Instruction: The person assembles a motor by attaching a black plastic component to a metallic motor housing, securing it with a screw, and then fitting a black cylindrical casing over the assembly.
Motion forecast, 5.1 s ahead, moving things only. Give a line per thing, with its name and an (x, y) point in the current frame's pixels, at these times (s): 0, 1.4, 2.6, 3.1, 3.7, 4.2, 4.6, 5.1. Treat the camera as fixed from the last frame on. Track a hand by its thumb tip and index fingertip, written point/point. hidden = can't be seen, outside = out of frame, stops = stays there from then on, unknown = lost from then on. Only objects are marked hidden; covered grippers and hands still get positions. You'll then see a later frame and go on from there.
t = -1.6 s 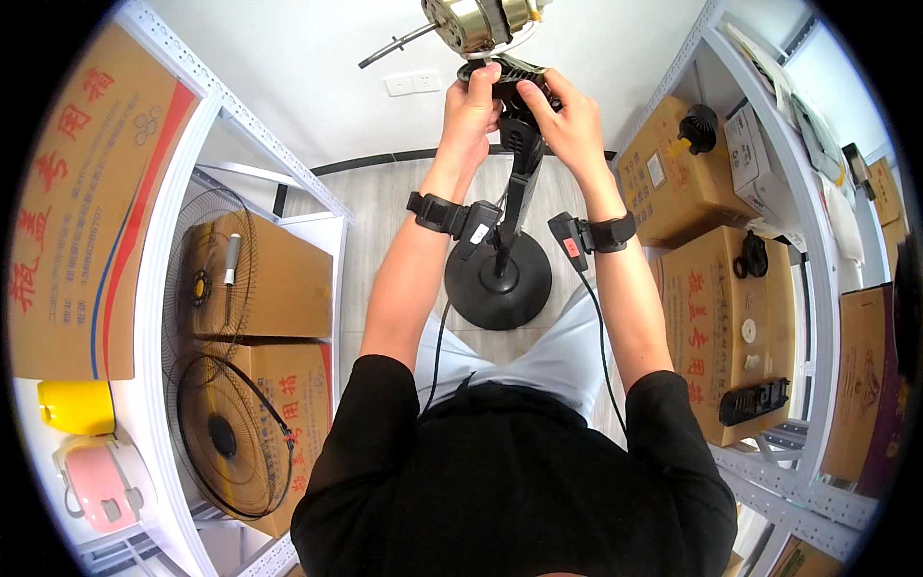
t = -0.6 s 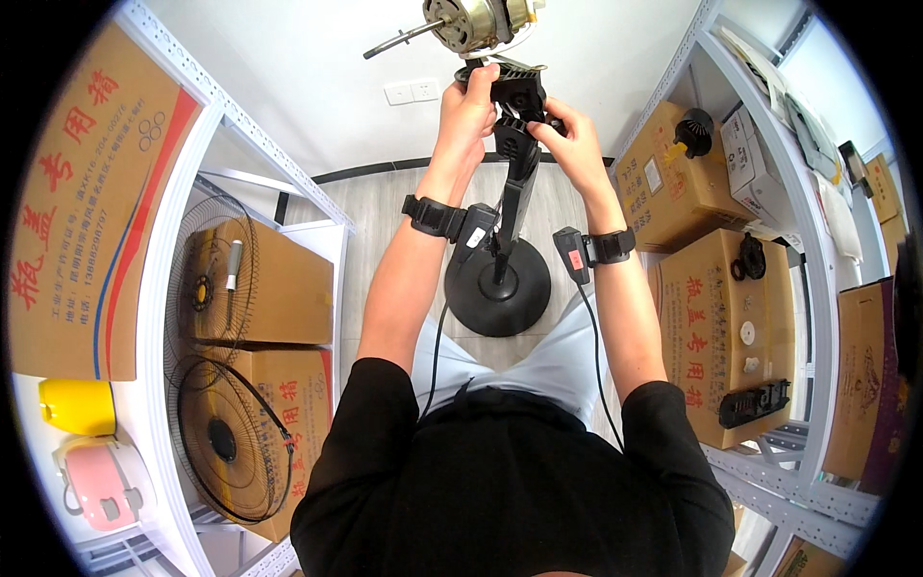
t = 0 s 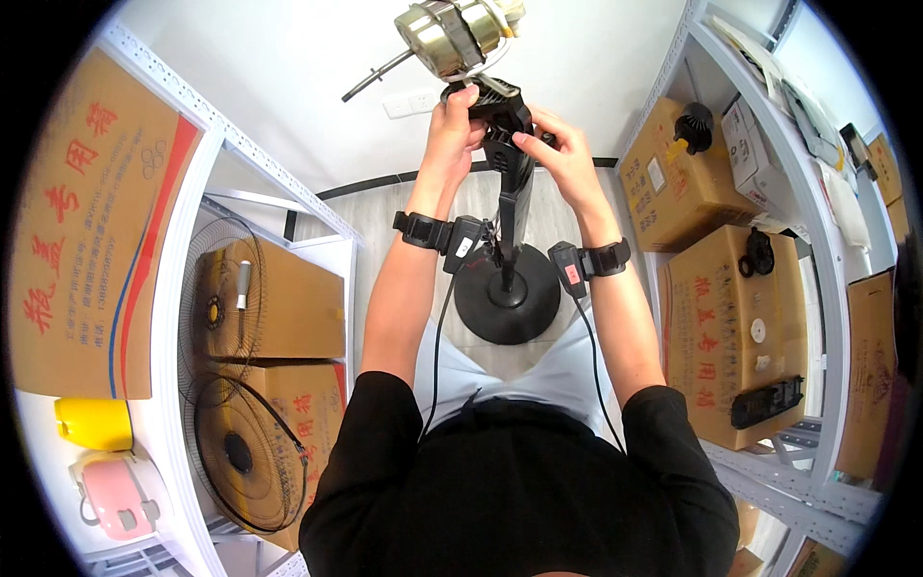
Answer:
metal fan motor with black bracket: (453, 39) (386, 82) (366, 94) (359, 81) (361, 80) (381, 62) (371, 109) (432, 62)
black fan stand with round base: (509, 238) (527, 222) (516, 222) (521, 225) (514, 231) (522, 215) (518, 251) (511, 232)
left hand: (468, 87)/(481, 104) (432, 111)/(470, 117) (424, 110)/(449, 115) (418, 94)/(437, 99) (421, 102)/(438, 105) (442, 97)/(443, 117) (448, 112)/(449, 120) (476, 98)/(469, 107)
right hand: (516, 142)/(511, 118) (504, 153)/(509, 115) (517, 115)/(496, 113) (525, 97)/(489, 112) (517, 104)/(490, 111) (517, 97)/(486, 108) (528, 106)/(499, 117) (534, 107)/(535, 121)

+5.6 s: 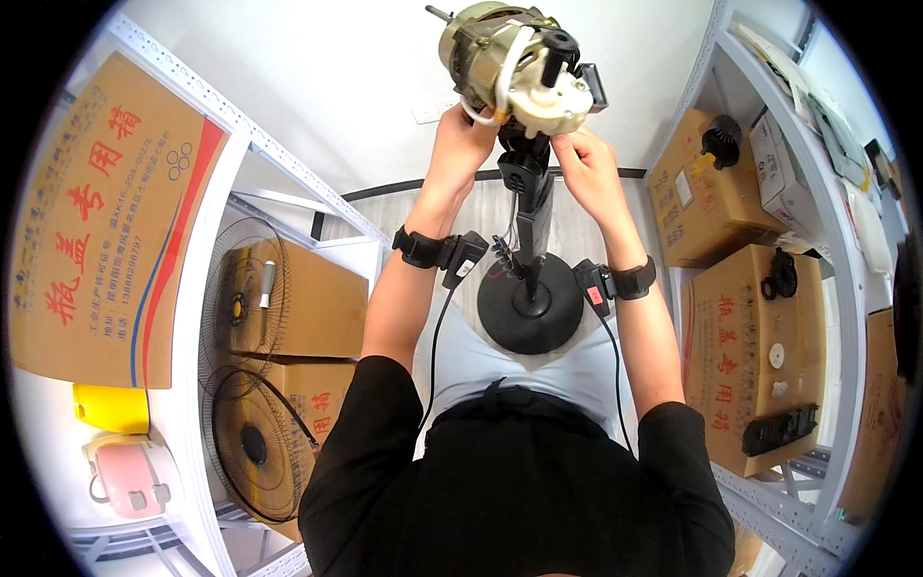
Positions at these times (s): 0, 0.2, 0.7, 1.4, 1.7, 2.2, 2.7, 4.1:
metal fan motor with black bracket: (516, 65) (519, 58) (467, 58) (397, 84) (393, 88) (398, 84) (395, 88) (402, 96)
left hand: (500, 106)/(503, 112) (497, 89)/(502, 113) (469, 90)/(488, 101) (445, 99)/(476, 119) (438, 112)/(469, 125) (429, 118)/(480, 123) (443, 120)/(483, 124) (469, 113)/(477, 122)
right hand: (550, 130)/(549, 134) (548, 128)/(544, 138) (528, 120)/(520, 113) (519, 129)/(509, 120) (522, 126)/(515, 115) (522, 144)/(516, 126) (524, 142)/(518, 125) (542, 133)/(527, 126)

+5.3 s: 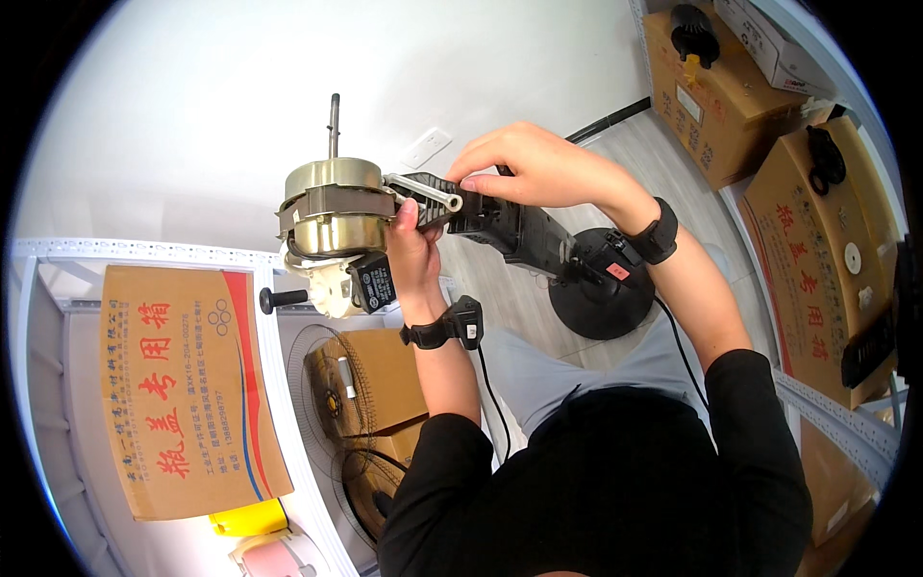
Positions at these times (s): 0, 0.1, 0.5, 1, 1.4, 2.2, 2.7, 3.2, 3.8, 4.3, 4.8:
metal fan motor with black bracket: (337, 219) (340, 223) (349, 231) (357, 221) (346, 226) (354, 216) (381, 204) (393, 203) (403, 190) (413, 172) (417, 165)
black fan stand with round base: (562, 257) (564, 256) (564, 259) (563, 256) (567, 255) (577, 277) (556, 286) (552, 273) (551, 263) (554, 283) (556, 306)
screw with black knob: (505, 170) (504, 175) (508, 195) (508, 192) (515, 197) hidden hidden hidden (540, 162) (536, 195) (508, 231)
left hand: (399, 198)/(413, 192) (397, 203)/(407, 191) (403, 207)/(395, 198) (390, 204)/(394, 202) (406, 205)/(407, 193) (424, 203)/(438, 202) (443, 196)/(458, 196) (451, 196)/(457, 209) (464, 181)/(468, 201) (469, 173)/(464, 196) (472, 167)/(469, 190)
right hand: (471, 186)/(455, 181) (471, 188)/(453, 182) (481, 228)/(456, 191) (478, 222)/(459, 187) (478, 221)/(460, 186) (479, 249)/(467, 169) (483, 238)/(492, 154) (494, 234)/(485, 175) (563, 161)/(551, 153) (561, 206)/(549, 189) (520, 267)/(516, 254)

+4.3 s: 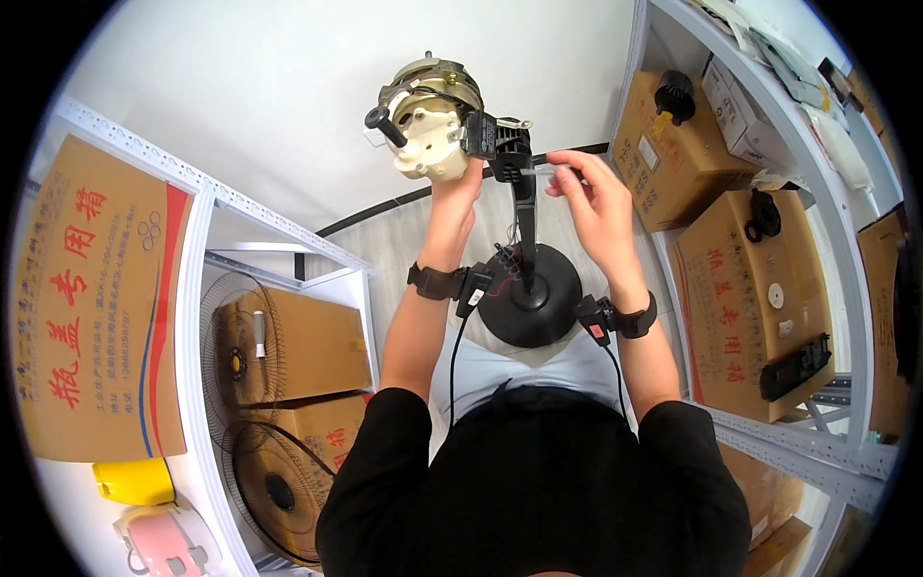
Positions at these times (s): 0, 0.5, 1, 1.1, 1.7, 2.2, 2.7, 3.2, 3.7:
metal fan motor with black bracket: (430, 115) (434, 112) (438, 113) (437, 113) (428, 115) (415, 129) (407, 122) (502, 108) (560, 129)
black fan stand with round base: (526, 248) (521, 272) (520, 266) (520, 266) (527, 274) (527, 295) (521, 281) (522, 275) (479, 259)
screw with black knob: (542, 160) (512, 181) (513, 187) (514, 186) (511, 184) (518, 196) (509, 165) hidden hidden
left hand: (480, 132)/(466, 151) (483, 129)/(470, 148) (488, 134)/(468, 159) (490, 133)/(468, 157) (480, 136)/(462, 157) (481, 142)/(464, 163) (450, 139)/(449, 151) (504, 146)/(460, 145) (541, 164)/(474, 158)
right hand: (562, 173)/(554, 159) (511, 217)/(515, 201) (508, 206)/(519, 189) (504, 210)/(517, 192) (502, 207)/(511, 191) (507, 200)/(548, 159) (499, 168)/(514, 133) (528, 120)/(508, 126) unknown

